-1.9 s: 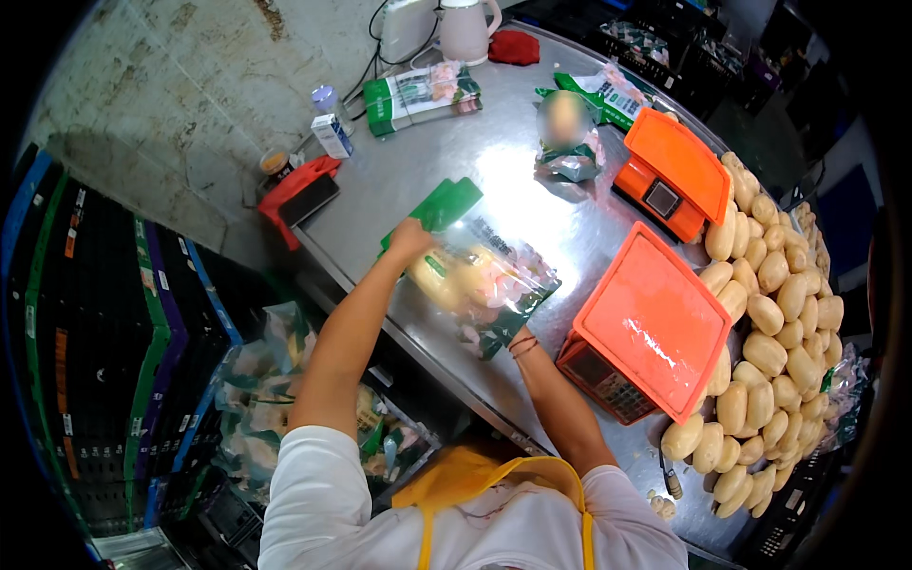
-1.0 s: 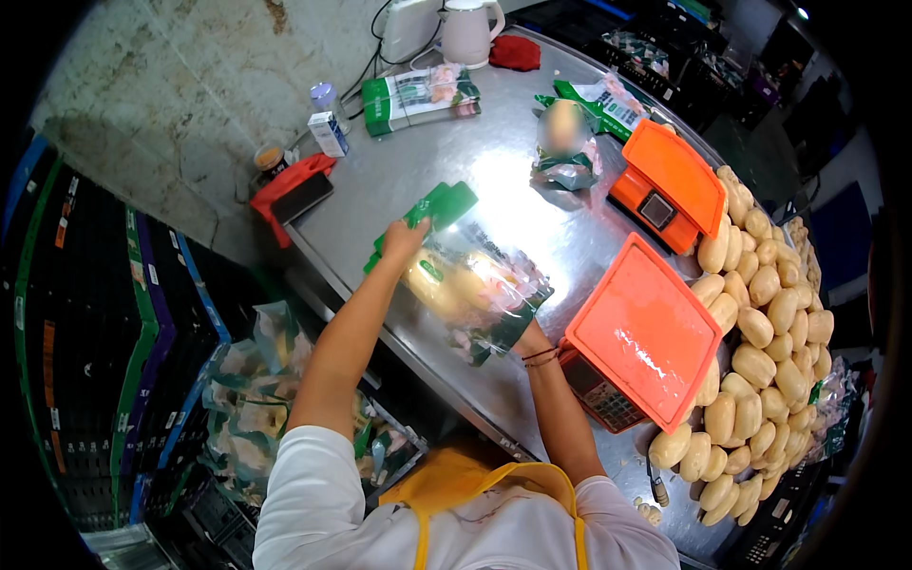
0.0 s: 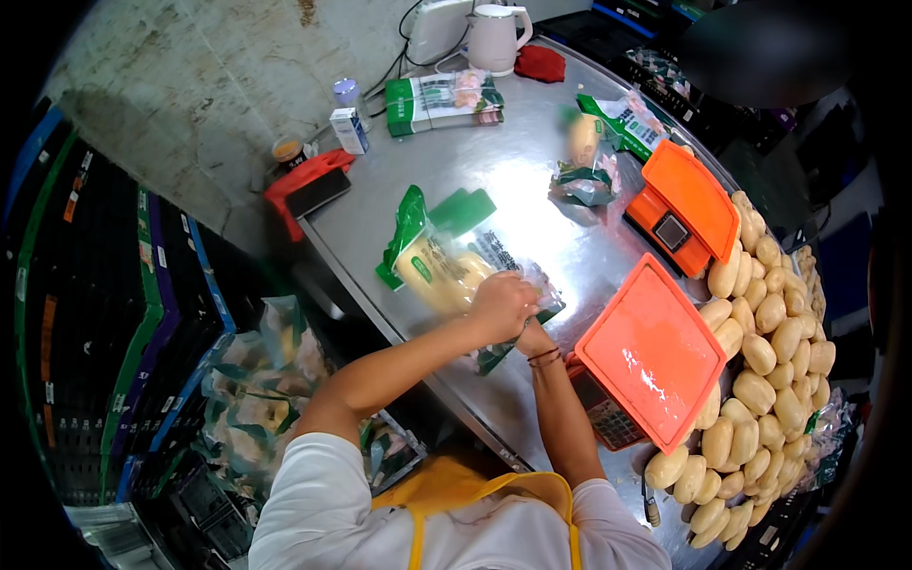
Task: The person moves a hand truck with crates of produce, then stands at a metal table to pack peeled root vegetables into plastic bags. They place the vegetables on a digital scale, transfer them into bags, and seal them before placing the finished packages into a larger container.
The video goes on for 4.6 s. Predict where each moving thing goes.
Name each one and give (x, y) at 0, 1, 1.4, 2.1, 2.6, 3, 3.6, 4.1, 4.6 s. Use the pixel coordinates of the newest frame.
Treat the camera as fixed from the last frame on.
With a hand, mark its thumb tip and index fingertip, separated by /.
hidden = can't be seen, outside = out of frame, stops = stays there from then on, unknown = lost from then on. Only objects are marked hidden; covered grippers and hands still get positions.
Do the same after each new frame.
peeled lotus root: (430, 276) (435, 254) (439, 243) (445, 274) (438, 264) (444, 254) (444, 251) (466, 278) (459, 280)
peeled lotus root: (472, 274) (479, 270) (478, 280) (491, 268) (515, 392) (535, 375) stops
left hand: (536, 311)/(528, 307) (502, 311)/(484, 272) (459, 267)/(444, 241) (452, 224)/(450, 223) (435, 220)/(437, 204) (429, 214)/(428, 205) (422, 215)/(413, 221) (396, 241)/(389, 247) (457, 324)/(462, 337)
right hand: (494, 313)/(490, 291) (503, 283)/(483, 272) (498, 290)/(484, 285) (501, 275)/(486, 270) (496, 399)/(507, 373) (497, 309)/(494, 304) (448, 279)/(452, 271) (470, 299)/(464, 283) (460, 295)/(458, 280)

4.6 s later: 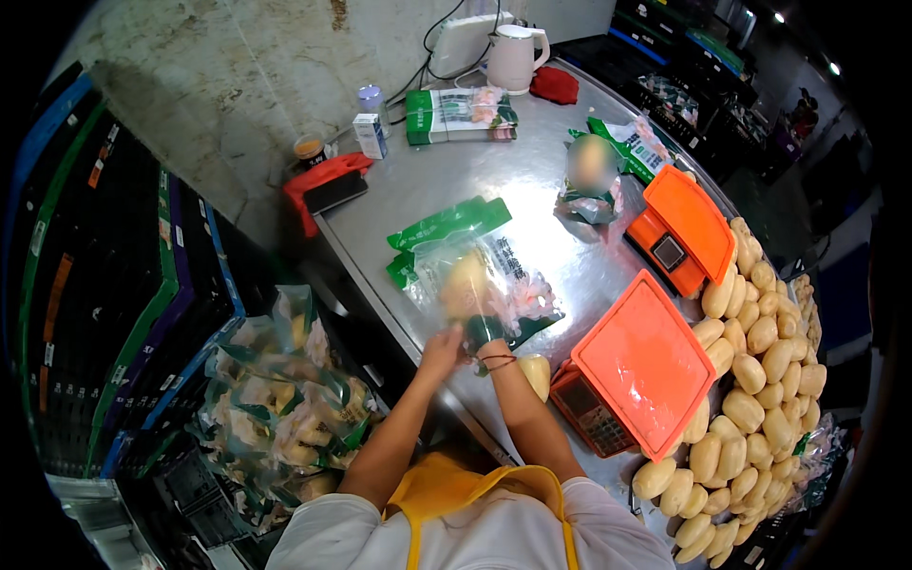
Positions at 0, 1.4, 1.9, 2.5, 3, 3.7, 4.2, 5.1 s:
clear and green plastic bag: (460, 278) (432, 291) (479, 296) (441, 291) (436, 294) (445, 300) (447, 297) (457, 290)
peeled lotus root: (465, 285) (423, 281) (463, 277) (427, 276) (424, 281) (431, 286) (429, 286) (432, 272)
peeled lotus root: (532, 378) (532, 378) (532, 378) (532, 378) (532, 378) (513, 403) (479, 358) (467, 290)
left hand: (460, 325)/(464, 339) (465, 346)/(458, 358) (486, 353)/(484, 367) (466, 347)/(464, 361) (453, 342)/(457, 356) (473, 354)/(442, 326) (455, 359)/(452, 345) (465, 354)/(440, 327)
right hand: (465, 299)/(464, 285) (446, 285)/(438, 280) (468, 307)/(470, 285) (441, 311)/(443, 294) (475, 347)/(472, 335) (500, 409)/(530, 373) (472, 360)/(490, 332) (487, 325)/(485, 319)

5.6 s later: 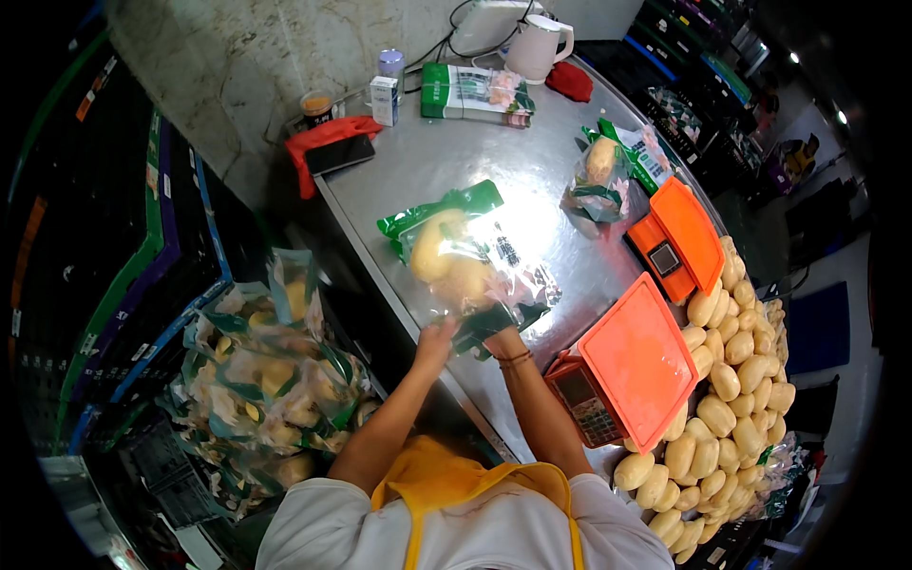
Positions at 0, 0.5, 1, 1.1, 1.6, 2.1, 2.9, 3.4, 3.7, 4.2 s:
clear and green plastic bag: (456, 271) (449, 278) (444, 272) (446, 263) (448, 289) (380, 490) (182, 515) (216, 433) (209, 423) (240, 439)
peeled lotus root: (435, 245) (425, 254) (412, 253) (412, 246) (415, 315) (403, 516) (206, 537) (220, 459) (216, 448) (246, 463)
peeled lotus root: (465, 281) (464, 275) (452, 262) (454, 253) (446, 293) (417, 486) (192, 525) (220, 442) (220, 433) (245, 453)
left hand: (452, 317)/(458, 323) (465, 320)/(469, 335) (469, 308)/(461, 316) (459, 290)/(456, 294) (368, 237)/(399, 243) (228, 522)/(280, 497) (155, 491)/(154, 481) (180, 394)/(188, 391) (176, 379)/(184, 370) (215, 398)/(224, 396)
right hand: (482, 303)/(468, 298) (486, 291)/(474, 290) (479, 278)/(472, 274) (477, 277)/(470, 271) (499, 328)/(532, 251) (423, 425)/(420, 416) (187, 528)/(188, 510) (216, 424)/(223, 420) (211, 420)/(220, 416) (253, 450)/(254, 439)

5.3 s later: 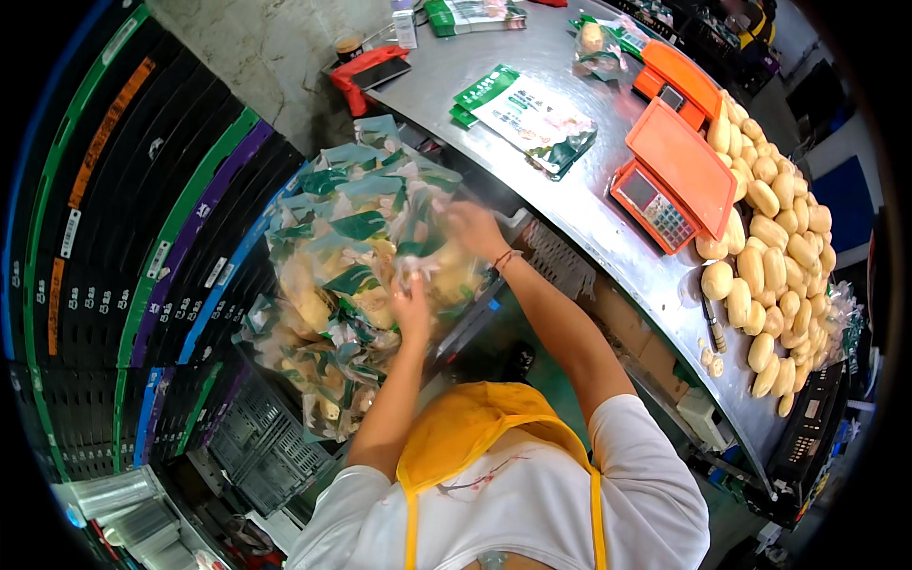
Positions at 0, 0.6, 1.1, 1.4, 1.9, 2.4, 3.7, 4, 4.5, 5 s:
peeled lotus root: (452, 256) (444, 254) (428, 250) (426, 249) hidden hidden hidden hidden hidden hidden
clear and green plastic bag: (530, 120) (530, 120) (530, 120) (530, 120) (530, 120) (535, 118) (505, 117) (517, 117) stops
left hand: (416, 276)/(406, 268) (442, 291)/(420, 278) (423, 301)/(423, 310) (432, 300)/(435, 316) (536, 159)/(525, 132) (540, 141)/(528, 136) (506, 146)/(503, 139) (518, 152)/(516, 144) (521, 155)/(519, 150) (516, 154)/(512, 144)
right hand: (450, 218)/(449, 206) (443, 231)/(449, 225) (453, 225)/(460, 215) (552, 274)/(546, 281) (667, 311)/(656, 315) (694, 327)/(690, 325) (722, 315)/(746, 296) (722, 314)/(747, 296) (717, 315)/(743, 296) (715, 315)/(742, 294)

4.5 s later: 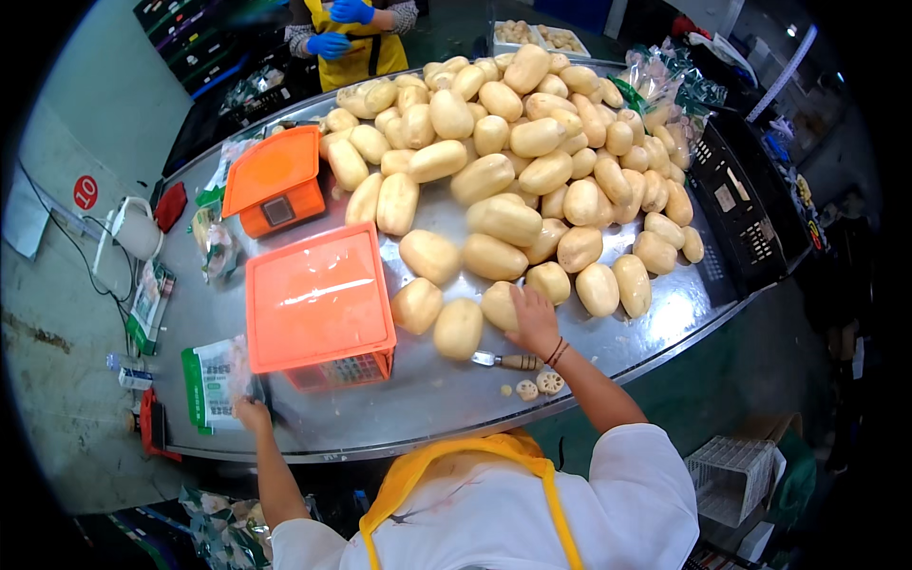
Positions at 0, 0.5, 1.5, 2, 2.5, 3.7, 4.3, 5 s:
slim peeled lotus root: (510, 221) (510, 221) (514, 220) (500, 211) (481, 271) (294, 304) stops
large peeled lotus root: (493, 256) (493, 256) (493, 256) (534, 294) (558, 276) (329, 273) (342, 271) (344, 271)
left hand: (255, 402)/(251, 399) (255, 400)/(246, 396) (515, 252)/(539, 210) (506, 195)/(495, 187) (473, 263)/(478, 234) (308, 276)/(282, 286) (230, 370)/(215, 369) (276, 389)/(262, 386)
right hand: (510, 333)/(515, 288) (509, 333)/(514, 286) (497, 333)/(512, 290) (556, 289)/(531, 282) (545, 306)/(589, 256) (324, 292)/(342, 242) (385, 268)/(402, 234) (336, 269)/(369, 254)

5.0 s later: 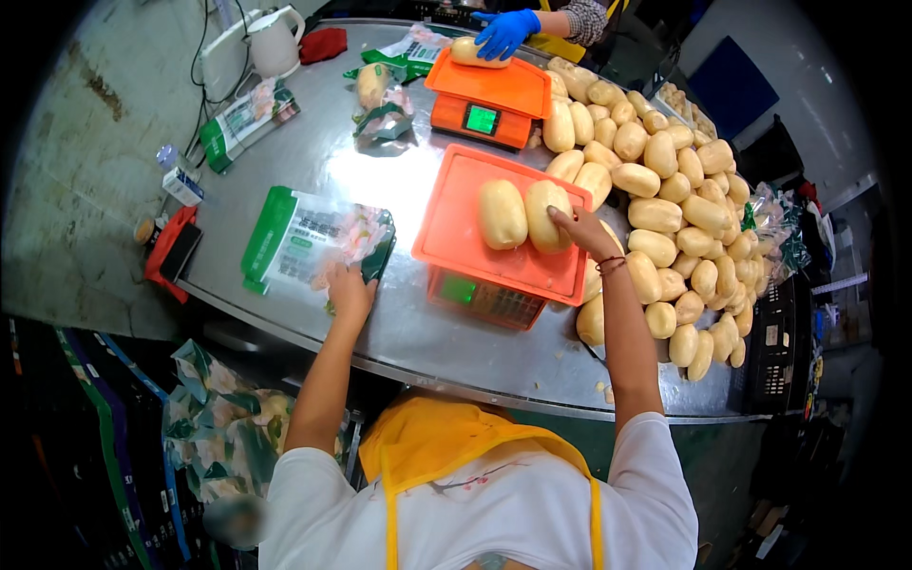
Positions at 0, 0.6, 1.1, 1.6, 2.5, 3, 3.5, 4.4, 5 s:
large peeled lotus root: (549, 215) (588, 204) (459, 253) (404, 284) (366, 269) (350, 260) (365, 270) (355, 241) (329, 240)
clear and green plastic bag: (322, 242) (319, 245) (322, 247) (310, 248) (298, 252) (290, 249) (296, 243) (284, 214) (282, 231)
left hand: (373, 282)/(357, 271) (350, 271)/(348, 277) (345, 273)/(346, 274) (355, 284)/(352, 281) (354, 285)/(353, 286) (350, 268)/(344, 272) (328, 233)/(324, 249) (352, 249)/(340, 265) (357, 259)/(349, 269)
right hand: (551, 211)/(565, 214) (608, 207)/(579, 197) (491, 242)/(450, 232) (431, 308)/(413, 244) (398, 242)/(360, 242) (372, 234)/(346, 238) (374, 243)/(354, 250) (366, 231)/(353, 233) (359, 260)/(345, 250)

